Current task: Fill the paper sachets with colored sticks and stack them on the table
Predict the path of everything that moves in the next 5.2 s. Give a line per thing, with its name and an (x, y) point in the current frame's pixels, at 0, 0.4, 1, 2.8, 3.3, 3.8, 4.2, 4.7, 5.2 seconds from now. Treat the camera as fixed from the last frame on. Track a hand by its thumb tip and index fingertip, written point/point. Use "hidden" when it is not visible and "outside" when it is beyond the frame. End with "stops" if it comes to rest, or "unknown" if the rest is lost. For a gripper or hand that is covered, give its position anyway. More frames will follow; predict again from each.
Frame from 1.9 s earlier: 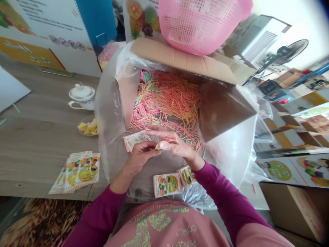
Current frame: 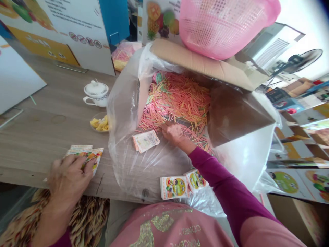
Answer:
bunch of colored sticks: hidden hidden hidden hidden (182, 122) (204, 130) (177, 139) (180, 136) (160, 146)
right hand: (164, 130)/(162, 129) (163, 128)/(165, 122) (161, 124)/(161, 120) (169, 130)/(168, 127) (177, 123)/(178, 127) (197, 126)/(192, 131) (169, 137)/(170, 142) (171, 132)/(169, 138) (162, 143)/(160, 144)

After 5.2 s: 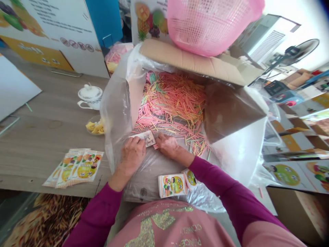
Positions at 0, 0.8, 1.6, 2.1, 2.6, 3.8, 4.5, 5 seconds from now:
fruit-print paper sachet: (144, 139) (144, 139) (156, 143) (161, 144) (162, 144) (166, 145) (164, 146) (164, 147)
bunch of colored sticks: (158, 145) (179, 130) (185, 132) (182, 139) (174, 137) hidden (163, 137) hidden
left hand: (143, 143)/(144, 145) (143, 144)/(144, 144) (157, 146)/(155, 147) (164, 147)/(162, 148) (167, 149)/(166, 150) (172, 144)/(170, 144) (167, 144)/(166, 147) (169, 145)/(166, 149)
right hand: (160, 142)/(158, 143) (169, 127)/(164, 132) (193, 117)/(168, 129) (185, 130)/(165, 140) (167, 134)/(159, 145) unknown

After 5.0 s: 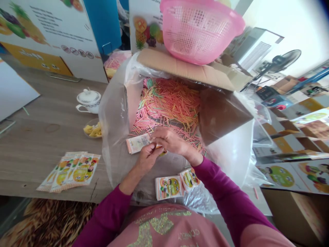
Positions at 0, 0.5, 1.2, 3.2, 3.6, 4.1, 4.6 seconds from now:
fruit-print paper sachet: (160, 149) (163, 144) (165, 155) (92, 168) stops
fruit-print paper sachet: (138, 143) (138, 143) (138, 143) (138, 143) (138, 143) (144, 139) (143, 140)
bunch of colored sticks: hidden hidden hidden (185, 119) (183, 122) (169, 130) (170, 127)
left hand: (165, 148)/(162, 152) (160, 148)/(162, 144) (160, 155)/(162, 155) (144, 143)/(146, 144) (143, 142)/(145, 143) (139, 143)/(141, 146) (139, 144)/(140, 147)
right hand: (151, 137)/(152, 142) (163, 148)/(163, 147) (160, 159)/(160, 163) (179, 122)/(180, 125) (173, 120)/(172, 123) (160, 129)/(163, 135) (159, 128)/(158, 132)

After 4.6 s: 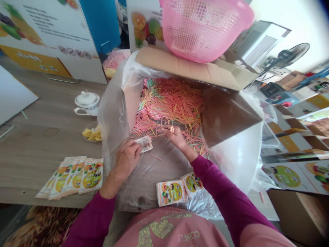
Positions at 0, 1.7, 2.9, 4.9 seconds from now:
fruit-print paper sachet: (143, 144) (153, 146) (109, 177) (97, 175)
bunch of colored sticks: (172, 129) (184, 137) hidden hidden
left hand: (139, 147)/(141, 150) (154, 153)/(151, 151) (113, 172)/(116, 172) (141, 148)/(142, 150)
right hand: (160, 130)/(159, 134) (180, 127)/(156, 132) (161, 138)/(160, 136) (176, 121)/(180, 126)

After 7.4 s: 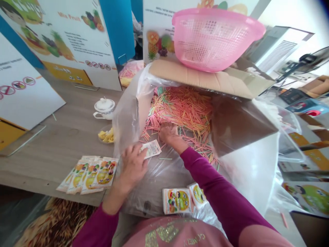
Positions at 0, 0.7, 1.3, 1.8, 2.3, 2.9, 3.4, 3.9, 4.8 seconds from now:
fruit-print paper sachet: (151, 149) (152, 145) (151, 145) (152, 145) (151, 145) (165, 150) (169, 156) (105, 171) (111, 173)
bunch of colored sticks: hidden (179, 128) (193, 134) (181, 141) (179, 145) (180, 142) hidden hidden hidden
left hand: (143, 158)/(146, 151) (151, 152)/(151, 154) (148, 154)/(151, 151) (145, 151)/(149, 153) (146, 150)/(147, 151) (166, 155)/(163, 155) (174, 163)/(171, 155) (102, 172)/(101, 169) (151, 154)/(152, 152)
right hand: (160, 132)/(161, 126) (176, 128)/(175, 129) (184, 128)/(176, 133) (177, 139)/(175, 139) (170, 143)/(166, 144) (172, 137)/(154, 135) (172, 142)/(155, 139) (166, 151)/(162, 150) (171, 137)/(175, 135)

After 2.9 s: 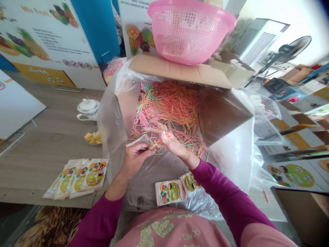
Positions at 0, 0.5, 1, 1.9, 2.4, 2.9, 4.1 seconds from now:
fruit-print paper sachet: (154, 145) (158, 150) (96, 172) (102, 173) stops
left hand: (155, 151)/(153, 150) (163, 157)/(160, 150) (93, 174)/(92, 171) (143, 151)/(144, 149) (143, 151)/(145, 150) (142, 150)/(143, 151) (141, 149)/(142, 152)
right hand: (158, 132)/(141, 131) (158, 136)/(142, 135) (158, 147)/(154, 146) (162, 132)/(167, 131) (166, 130)/(166, 129) (173, 127)/(171, 122) (167, 120)/(164, 124)

